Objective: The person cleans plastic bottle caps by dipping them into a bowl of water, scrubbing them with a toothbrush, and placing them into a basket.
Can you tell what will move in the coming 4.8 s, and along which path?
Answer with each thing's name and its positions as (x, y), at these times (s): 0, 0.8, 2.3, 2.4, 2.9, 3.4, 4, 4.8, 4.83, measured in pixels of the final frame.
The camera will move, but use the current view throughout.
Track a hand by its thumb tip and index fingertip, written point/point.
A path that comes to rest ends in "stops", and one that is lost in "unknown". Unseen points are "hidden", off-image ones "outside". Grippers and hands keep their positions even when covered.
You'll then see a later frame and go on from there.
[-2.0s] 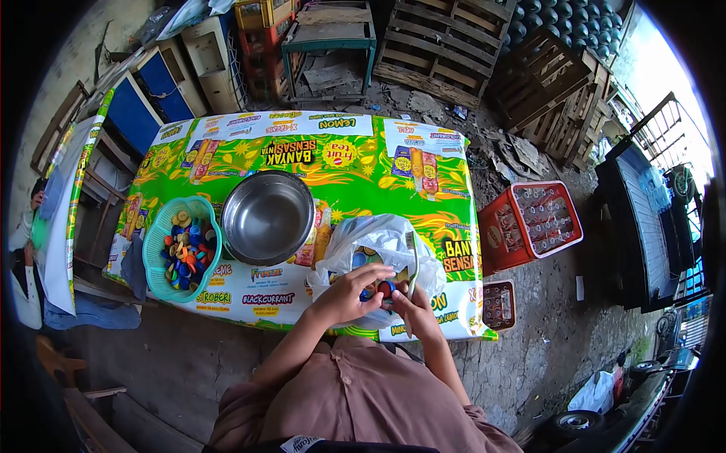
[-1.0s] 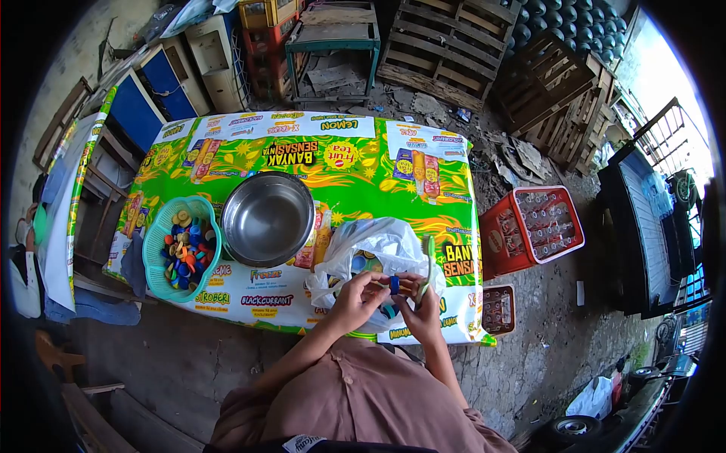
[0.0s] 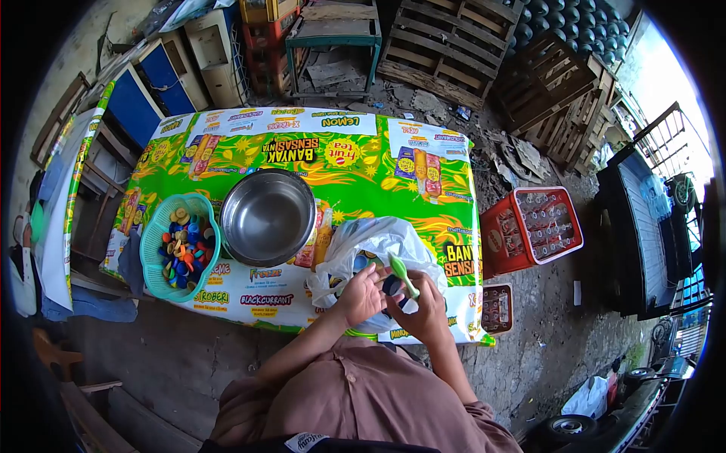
green and white toothbrush: (405, 280) (433, 262) (418, 259) (418, 259) (438, 255) (443, 250) (287, 181) (272, 200) (272, 200)
blue bottle cap: (391, 285) (395, 283) (394, 294) (394, 294) (395, 275) (398, 271) (267, 217) (250, 216) (250, 215)
red bottle cap: hidden (391, 285) hidden hidden hidden hidden hidden (249, 217) (249, 217)
left hand: (374, 265)/(391, 269) (383, 276)/(390, 271) (396, 289)/(395, 283) (394, 287)/(393, 283) (381, 279)/(376, 258) (375, 269)/(374, 254) (241, 254)/(237, 245) (246, 225)/(244, 208) (246, 225)/(243, 208)
right hand: (392, 297)/(404, 275) (397, 296)/(413, 283) (402, 296)/(407, 288) (401, 295)/(405, 288) (399, 286)/(407, 268) (397, 285)/(415, 264) (272, 219)/(275, 210) (262, 207)/(259, 211) (261, 207)/(258, 212)

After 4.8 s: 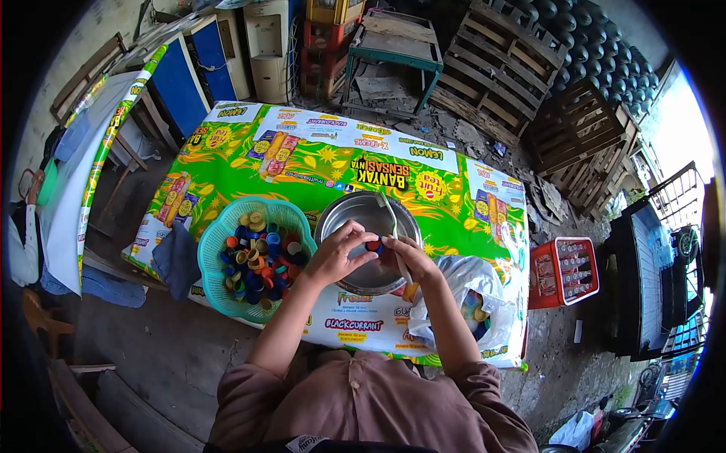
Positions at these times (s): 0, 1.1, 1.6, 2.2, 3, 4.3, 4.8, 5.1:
green and white toothbrush: (395, 231) (402, 224) (405, 218) (412, 219) (411, 219) (407, 217) (407, 214) (411, 211)
blue bottle cap: (373, 243) (381, 242) (381, 239) (381, 242) (381, 243) (382, 246) (382, 244) (393, 234)
left hand: (374, 255)/(374, 237) (382, 252)/(376, 240) (378, 249)/(375, 235) (374, 252)/(375, 241) (367, 258)/(373, 243) (373, 242)/(375, 235) (369, 241)/(375, 235) (361, 245)/(366, 238)
right hand: (385, 237)/(374, 239) (388, 235)/(381, 237) (386, 240)/(383, 235) (382, 251)/(387, 233) (383, 252)/(386, 232) (384, 255)/(385, 236) (387, 252)/(386, 234) (394, 241)/(397, 226)

